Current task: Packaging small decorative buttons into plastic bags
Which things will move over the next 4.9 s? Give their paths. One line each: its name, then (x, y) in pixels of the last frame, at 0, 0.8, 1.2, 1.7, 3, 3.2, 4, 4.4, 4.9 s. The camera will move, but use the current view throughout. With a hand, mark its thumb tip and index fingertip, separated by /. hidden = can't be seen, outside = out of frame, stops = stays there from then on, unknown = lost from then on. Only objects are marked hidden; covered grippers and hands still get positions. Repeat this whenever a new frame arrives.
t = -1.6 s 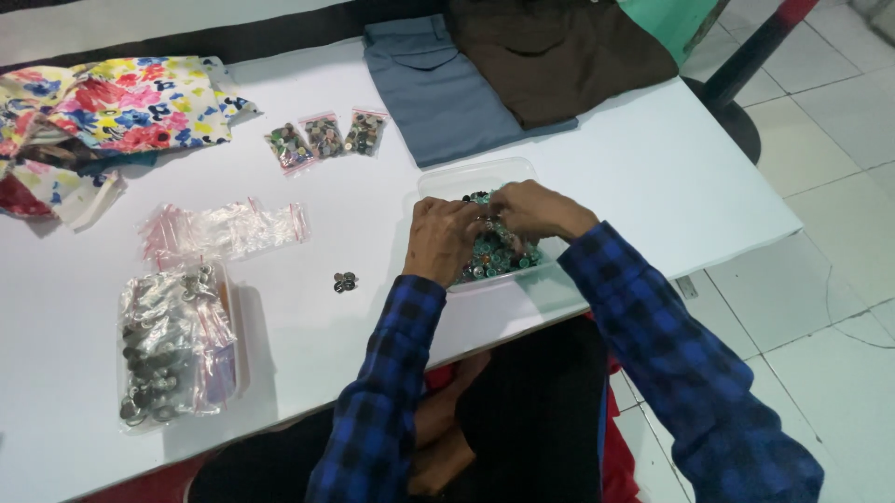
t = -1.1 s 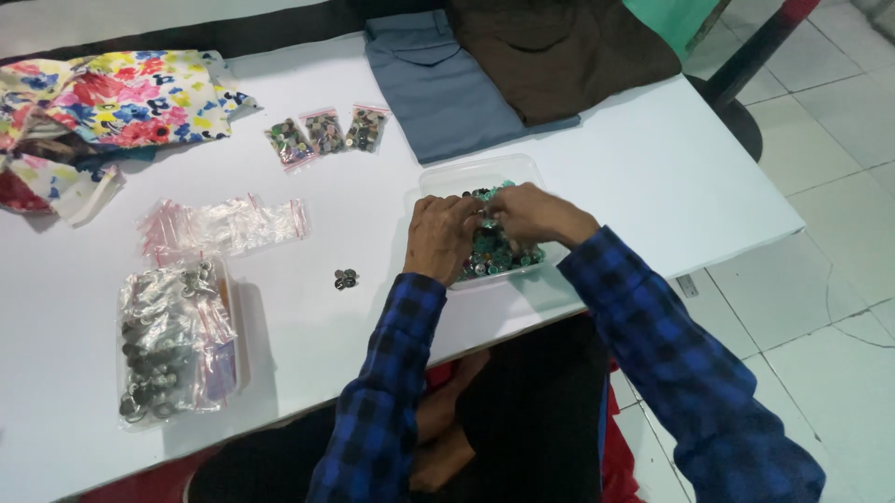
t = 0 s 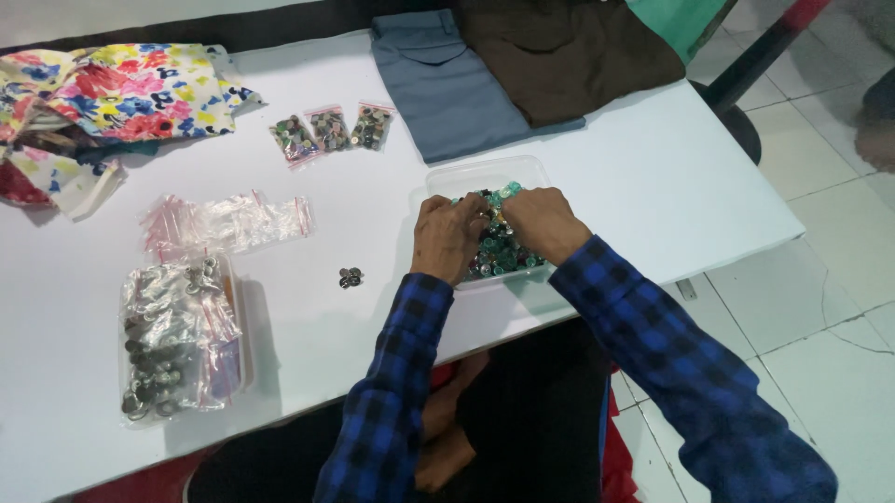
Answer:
small dark metallic button: hidden hidden (414, 221) (357, 291) (358, 286) (356, 287) (351, 288) stops
small dark metallic button: hidden hidden (441, 213) (359, 293) stops
left hand: (484, 223)/(484, 212) (487, 214)/(490, 211) (405, 234)/(395, 224) (339, 302)/(337, 297) (343, 297)/(329, 279) (344, 297)/(327, 280) (355, 293)/(338, 283) (485, 244)/(491, 242) (483, 242)/(490, 235)
right hand: (522, 225)/(520, 222) (496, 204)/(485, 199) (446, 220)/(439, 206) (360, 293)/(362, 285) (358, 294)/(362, 281) (358, 294)/(362, 279) (382, 298)/(384, 285) (534, 225)/(526, 221) (519, 214)/(514, 211)

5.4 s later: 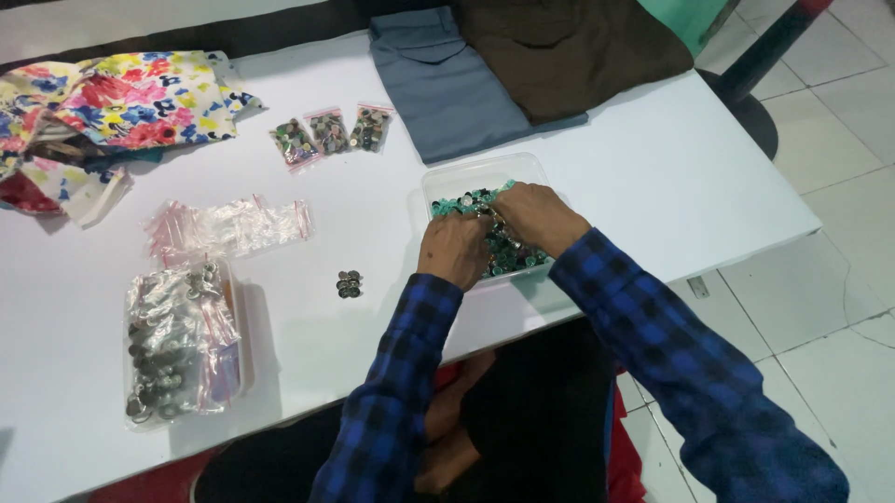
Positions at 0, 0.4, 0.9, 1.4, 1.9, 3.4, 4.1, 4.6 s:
small dark metallic button: hidden hidden hidden hidden hidden (350, 296) (325, 315) (326, 305)
left hand: (480, 246)/(488, 234) (477, 244)/(489, 229) (480, 244)/(492, 230) (490, 256)/(488, 223) (493, 214)/(487, 204) (373, 300)/(362, 284) (331, 313)/(333, 310) (344, 311)/(332, 301)
right hand: (514, 221)/(513, 219) (498, 213)/(500, 215) (514, 213)/(510, 211) (507, 225)/(511, 224) (503, 211)/(493, 213) (376, 286)/(363, 281) (358, 305)/(356, 300) (355, 305)/(360, 285)

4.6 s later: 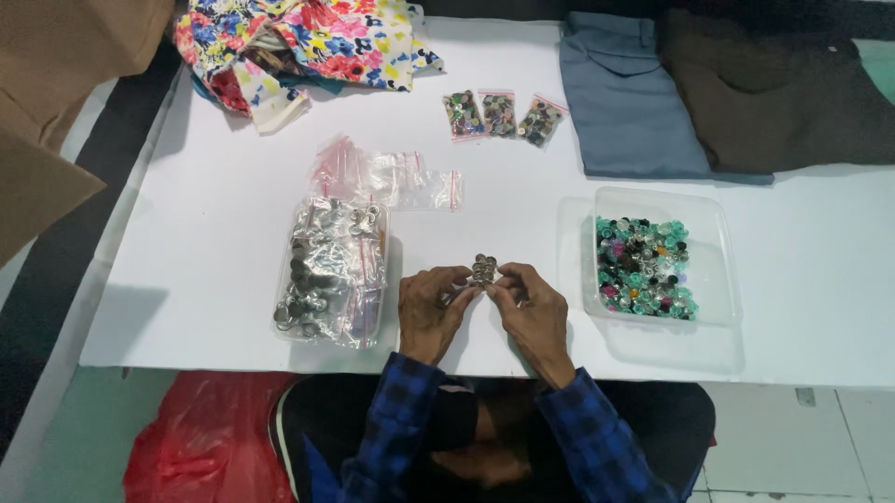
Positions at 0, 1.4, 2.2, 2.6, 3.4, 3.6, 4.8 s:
small clear zip bag with red seal: (439, 190) (439, 192) (443, 203) (486, 235) (542, 259) (535, 273) (520, 308)
left hand: (482, 290)/(472, 277) (440, 271)/(437, 230) (456, 249)/(443, 228) (481, 226)/(473, 220) (548, 257)/(540, 247) (541, 264)/(538, 262) (501, 311)/(516, 302)
right hand: (489, 287)/(500, 271) (451, 212)/(455, 208) (469, 178)/(460, 173) (511, 220)/(502, 209) (561, 276)/(540, 236) (552, 278)/(534, 231) (547, 323)/(533, 326)

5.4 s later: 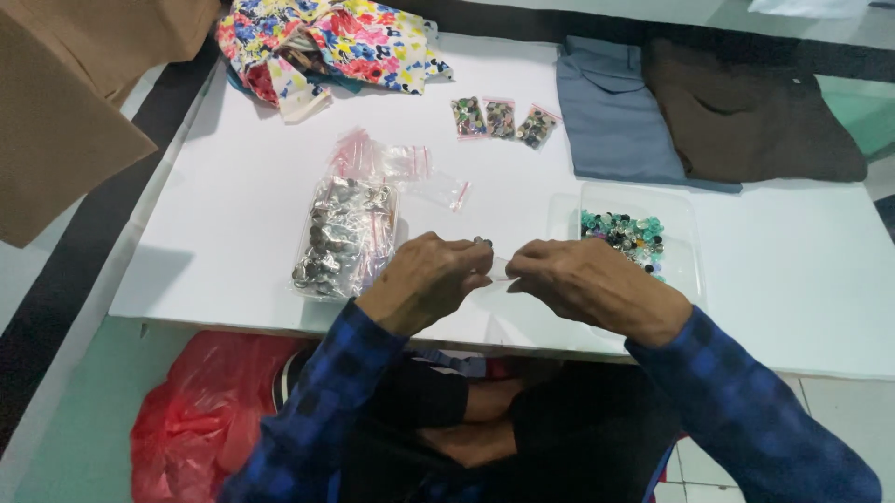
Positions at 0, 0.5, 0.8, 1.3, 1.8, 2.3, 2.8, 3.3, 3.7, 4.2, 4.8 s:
small clear zip bag with red seal: (498, 274) (436, 252) (437, 257) (441, 255) (456, 254) (462, 258) (462, 260) (437, 250) (446, 250) stops
left hand: (491, 279)/(485, 272) (431, 258)/(428, 245) (435, 262)/(433, 253) (437, 257)/(434, 248) (454, 256)/(451, 246) (466, 260)/(463, 247) (462, 250)/(460, 243) (429, 244)/(429, 239) (446, 243)/(445, 232) (443, 243)/(442, 232) (450, 250)/(446, 234)
right hand: (514, 282)/(508, 280) (493, 240)/(475, 232) (494, 249)/(478, 249) (497, 250)/(487, 245) (479, 250)/(468, 235) (489, 245)/(477, 240) (485, 240)/(473, 235) (497, 258)/(474, 250) (496, 258)/(486, 251) (495, 239)/(488, 228) (471, 238)/(465, 224)

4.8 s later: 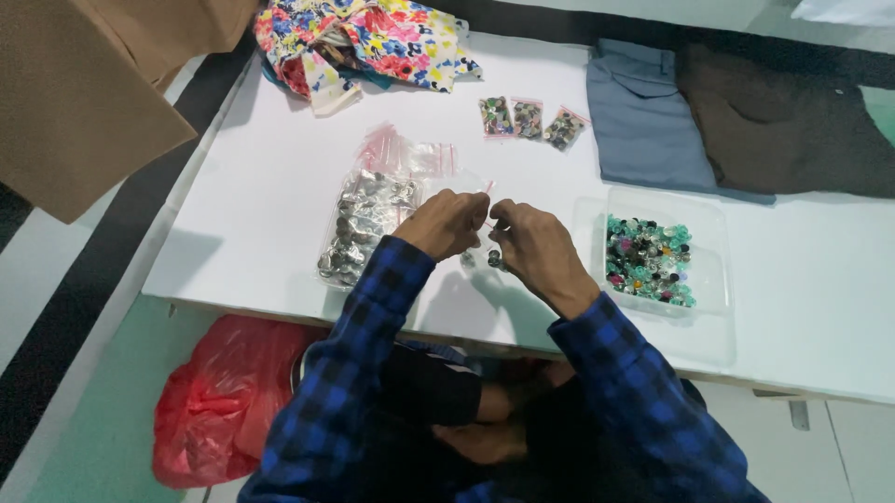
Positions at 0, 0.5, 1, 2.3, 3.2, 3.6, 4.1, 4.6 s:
small clear zip bag with red seal: (471, 249) (459, 240) (466, 243) (470, 242) (478, 242) (481, 245) (501, 242) (505, 257)
left hand: (476, 244)/(472, 228) (450, 236)/(451, 223) (459, 239)/(460, 228) (459, 237)/(459, 226) (471, 242)/(470, 229) (475, 242)/(475, 231) (496, 241)/(489, 213) (500, 246)/(495, 235)
right hand: (499, 233)/(493, 218) (526, 257)/(518, 245) (513, 265)/(508, 256) (504, 231)/(498, 216) (500, 238)/(497, 224) (499, 234)/(486, 221) (512, 240)/(508, 207) (510, 241)/(502, 237)

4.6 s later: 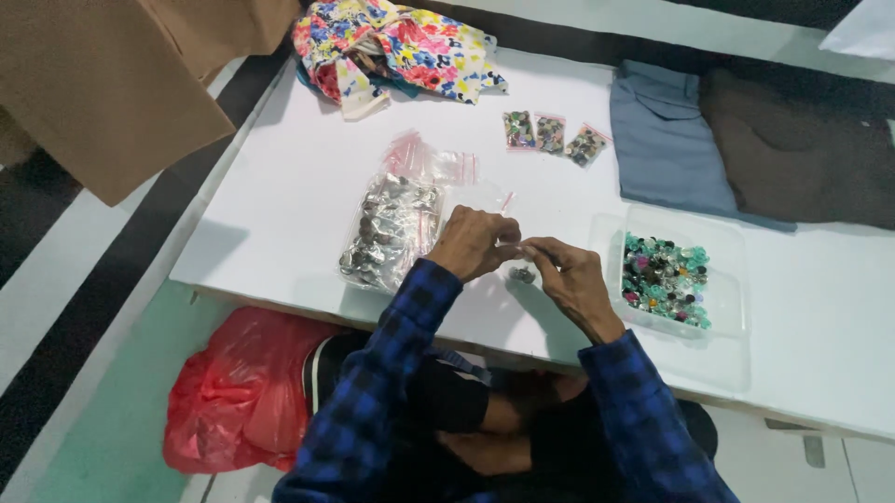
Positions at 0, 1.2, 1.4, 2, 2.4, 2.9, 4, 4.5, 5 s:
small clear zip bag with red seal: (522, 265) (476, 220) (417, 211) (396, 216) stops
left hand: (517, 255)/(513, 243) (453, 213)/(444, 198) (399, 204)/(388, 202) (382, 212)/(384, 188) (382, 213)/(387, 194) (370, 203)/(372, 186) (370, 206)/(374, 188) (361, 205)/(367, 186) (376, 213)/(375, 193)
right hand: (528, 250)/(520, 245) (484, 227)/(487, 208) (436, 211)/(438, 195) (384, 229)/(404, 192) (384, 233)/(404, 198) (396, 226)/(405, 191) (392, 247)/(406, 195) stops

